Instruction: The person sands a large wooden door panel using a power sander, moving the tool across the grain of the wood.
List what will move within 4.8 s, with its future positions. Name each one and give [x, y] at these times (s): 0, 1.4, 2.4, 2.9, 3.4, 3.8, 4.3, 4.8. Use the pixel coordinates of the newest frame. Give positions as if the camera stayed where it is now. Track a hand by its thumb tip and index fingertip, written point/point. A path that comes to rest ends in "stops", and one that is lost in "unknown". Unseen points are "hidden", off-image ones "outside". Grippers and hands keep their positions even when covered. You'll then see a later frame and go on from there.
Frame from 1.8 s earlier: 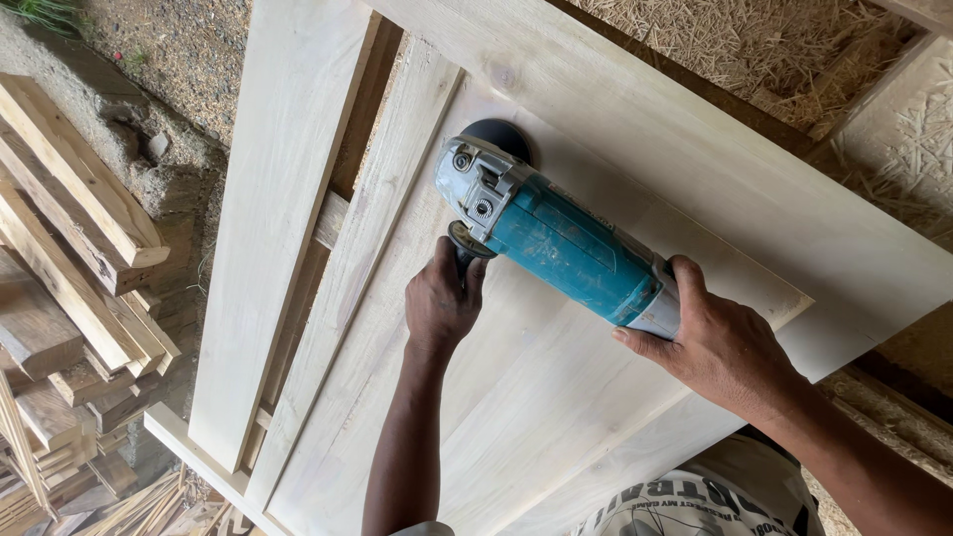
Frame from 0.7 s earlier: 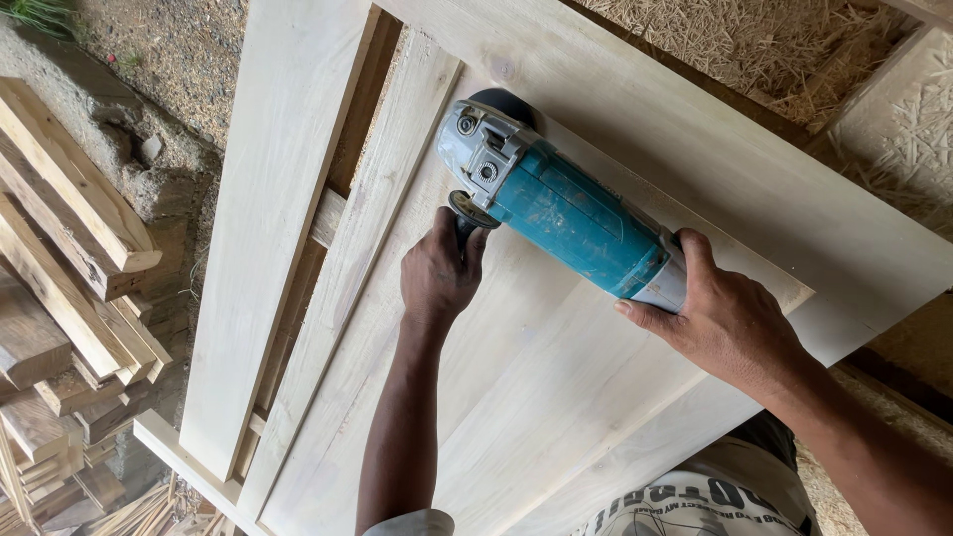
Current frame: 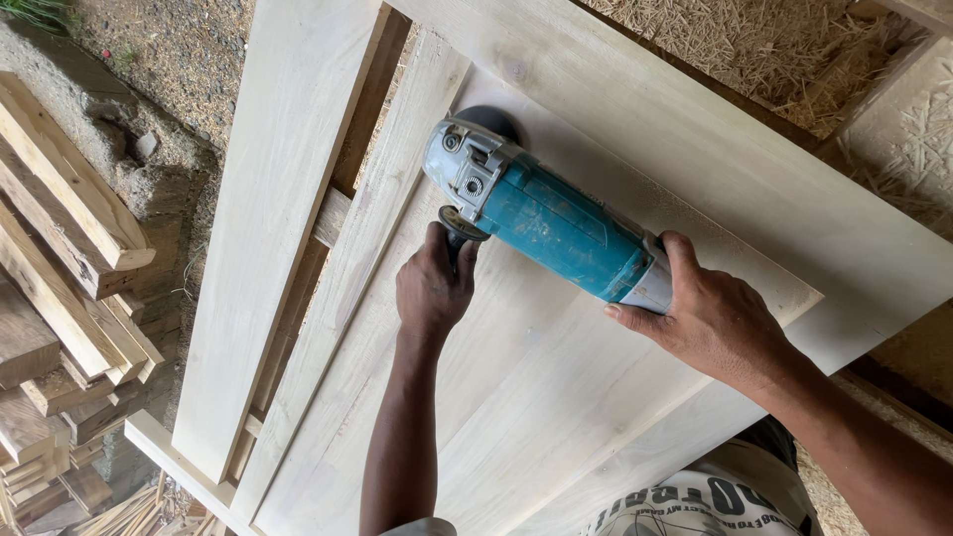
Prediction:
teal power sander: [542, 216] [502, 222] [505, 208] [504, 183] [540, 134] [478, 196] [455, 223] [490, 195]
left hand: [479, 241]/[452, 249] [449, 251]/[426, 259] [452, 243]/[431, 256] [451, 220]/[429, 234] [478, 169]/[450, 180] [431, 238]/[408, 248] [414, 264]/[394, 276] [446, 236]/[425, 248]
right hand: [615, 315]/[660, 246] [576, 308]/[621, 232] [579, 289]/[618, 205] [581, 266]/[624, 184] [617, 227]/[670, 155] [559, 272]/[599, 195] [538, 289]/[568, 207] [578, 265]/[615, 180]

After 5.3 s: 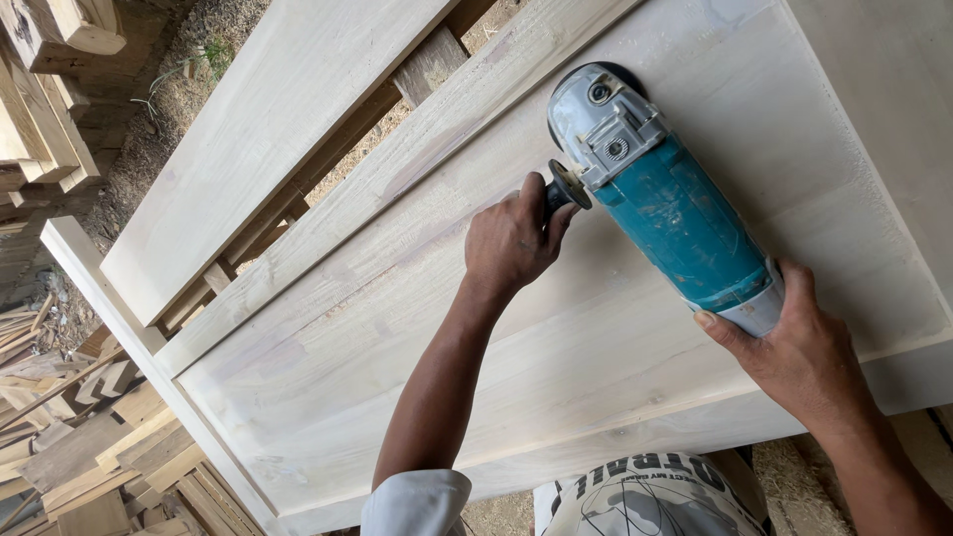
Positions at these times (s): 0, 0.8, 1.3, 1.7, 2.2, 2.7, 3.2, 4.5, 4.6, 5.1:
teal power sander: [658, 197] [566, 333] [618, 326] [723, 290] [636, 315] [585, 314] [596, 293] [516, 327] [523, 317] [606, 293]
left hand: [575, 206]/[538, 207] [502, 344]/[472, 339] [552, 326]/[521, 320] [613, 277]/[596, 265] [536, 300]/[523, 304] [498, 320]/[487, 321] [506, 301]/[498, 300] [450, 337]/[437, 337] [452, 335]/[439, 336] [512, 294]/[500, 295]
right hand: [703, 320]/[776, 268] [614, 444]/[670, 383] [654, 437]/[721, 388] [733, 417]/[803, 382] [669, 429]/[729, 381] [629, 429]/[690, 371] [644, 409]/[707, 349] [576, 427]/[626, 358] [579, 427]/[629, 358] [648, 413]/[714, 355]

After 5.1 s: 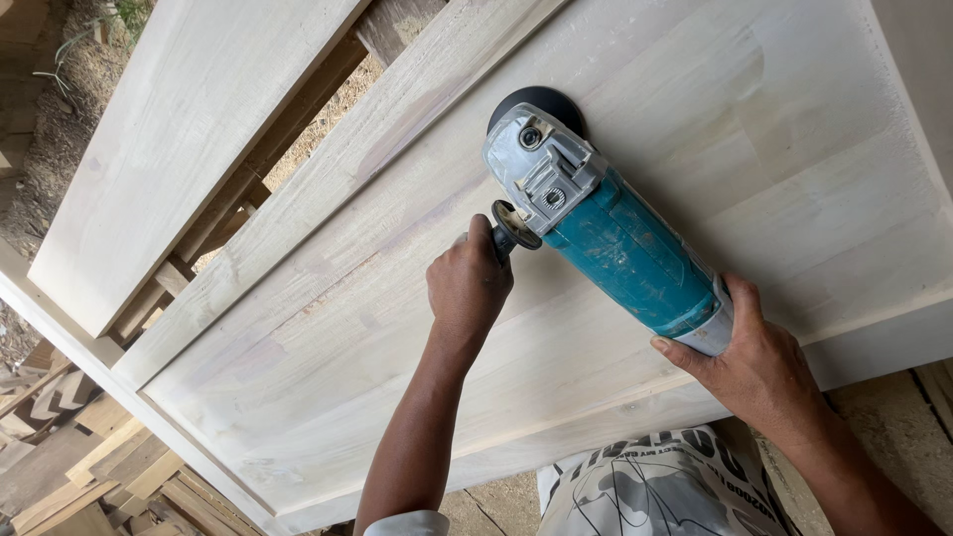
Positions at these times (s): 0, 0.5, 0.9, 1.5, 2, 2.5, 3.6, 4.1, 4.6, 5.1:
teal power sander: [600, 226] [648, 200] [548, 266] [653, 205] [694, 173] [642, 203] [726, 165] [702, 270] [746, 249] [759, 241]
left hand: [498, 243]/[485, 245] [531, 209]/[519, 211] [468, 281]/[456, 284] [534, 216]/[525, 216] [572, 174]/[558, 176] [533, 213]/[517, 216] [591, 170]/[581, 170] [594, 263]/[581, 266] [628, 242]/[616, 239] [642, 226]/[628, 227]
right hand: [659, 346]/[720, 276] [693, 325]/[759, 267] [613, 369]/[664, 300] [697, 339]/[763, 278] [729, 313]/[793, 263] [687, 331]/[750, 273] [765, 312]/[826, 254] [739, 398]/[809, 339] [772, 389]/[833, 341] [783, 378]/[849, 331]

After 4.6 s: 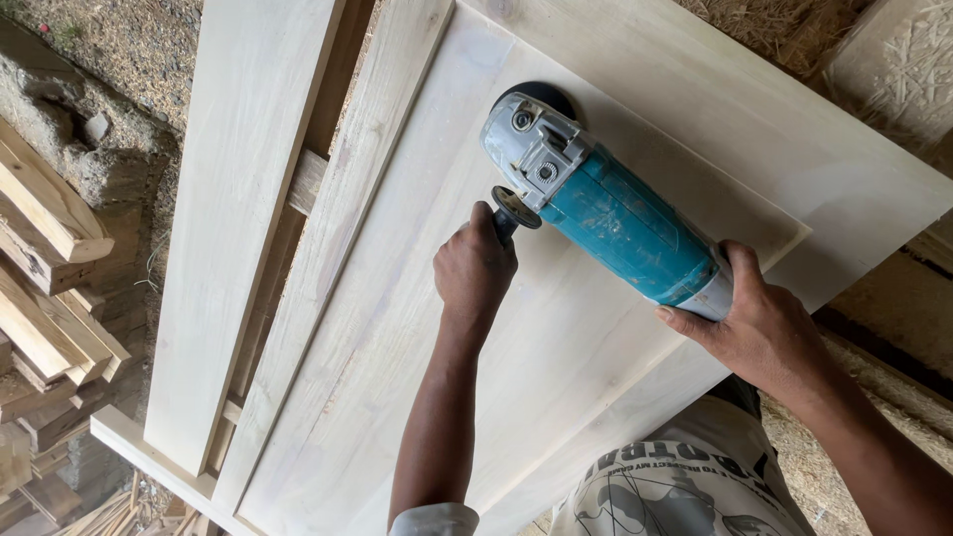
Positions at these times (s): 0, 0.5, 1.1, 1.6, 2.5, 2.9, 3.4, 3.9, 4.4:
teal power sander: [596, 201] [602, 190] [664, 233] [589, 305] [582, 319] [594, 314] [670, 264] [544, 350] [443, 421]
left hand: [501, 231]/[486, 232] [507, 213]/[492, 219] [553, 250]/[539, 252] [511, 324]/[498, 331] [513, 345]/[493, 355] [524, 340]/[507, 352] [579, 291]/[558, 293] [466, 384]/[459, 383] [399, 457]/[400, 464]
right hand: [664, 319]/[718, 256] [672, 306]/[727, 241] [725, 351]/[782, 291] [666, 399]/[709, 321] [662, 406]/[698, 333] [675, 400]/[719, 326] [740, 364]/[792, 297] [626, 427]/[666, 357] [523, 484]/[542, 415]

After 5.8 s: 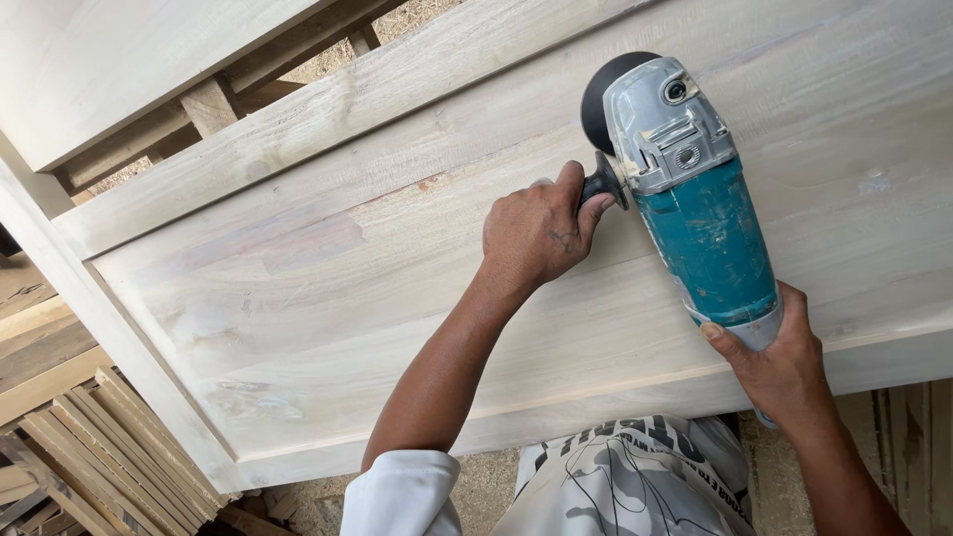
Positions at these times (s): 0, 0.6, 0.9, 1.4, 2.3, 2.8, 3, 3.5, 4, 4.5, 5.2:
teal power sander: [694, 205] [659, 218] [745, 197] [843, 160] [691, 205] [824, 159] [835, 151] [668, 221] [586, 247] [668, 213] [793, 169]
left hand: [610, 194]/[575, 206] [582, 219]/[545, 231] [664, 187]/[617, 196] [760, 132]/[702, 145] [619, 203]/[579, 218] [753, 137]/[695, 152] [758, 130]/[702, 144] [591, 224]/[557, 236] [516, 256]/[489, 268] [591, 215]/[555, 227] [721, 162]/[671, 176]
right hand: [706, 328]/[766, 283] [696, 336]/[751, 282] [759, 326]/[820, 277] [828, 300]/[890, 259] [732, 324]/[787, 268] [833, 292]/[890, 244] [832, 288]/[886, 246] [705, 341]/[755, 288] [642, 357]/[693, 291] [701, 334]/[757, 282] [809, 300]/[863, 253]

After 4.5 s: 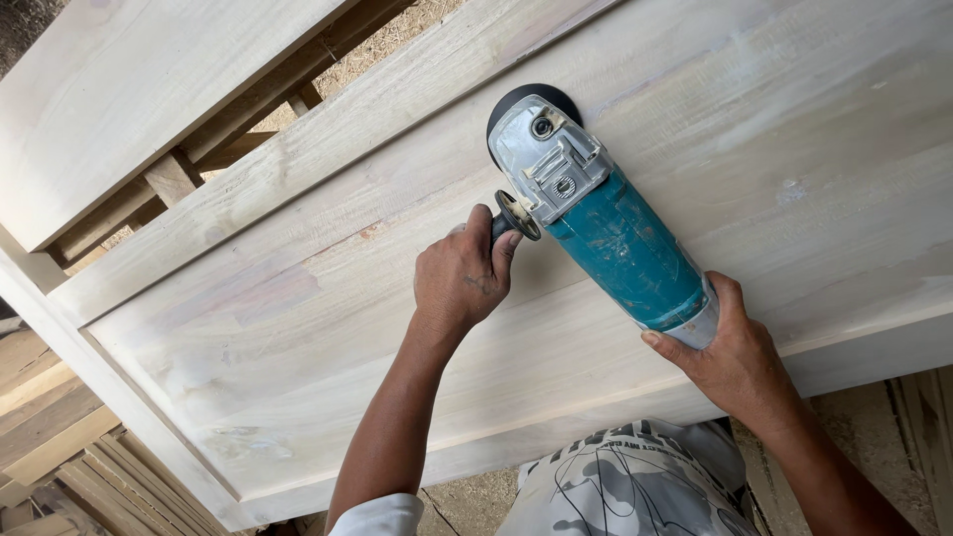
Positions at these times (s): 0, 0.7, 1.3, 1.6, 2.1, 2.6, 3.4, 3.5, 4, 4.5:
teal power sander: [599, 220] [717, 163] [803, 162] [728, 207] [566, 275] [553, 283] [648, 128] [681, 105] [631, 114] [631, 99]
left hand: [517, 232]/[489, 247] [636, 167]/[595, 184] [715, 147]/[667, 160] [639, 208]/[600, 214] [491, 293]/[466, 305] [477, 293]/[447, 301] [576, 112]/[533, 127] [613, 80]/[563, 97] [561, 104]/[518, 123] [560, 81]/[518, 95]
right hand: [649, 338]/[703, 278] [755, 291]/[810, 237] [804, 296]/[859, 255] [749, 328]/[805, 285] [621, 379]/[665, 320] [598, 393]/[647, 333] [672, 261]/[723, 215] [691, 242]/[743, 205] [660, 243]/[704, 197] [651, 228]/[705, 192]

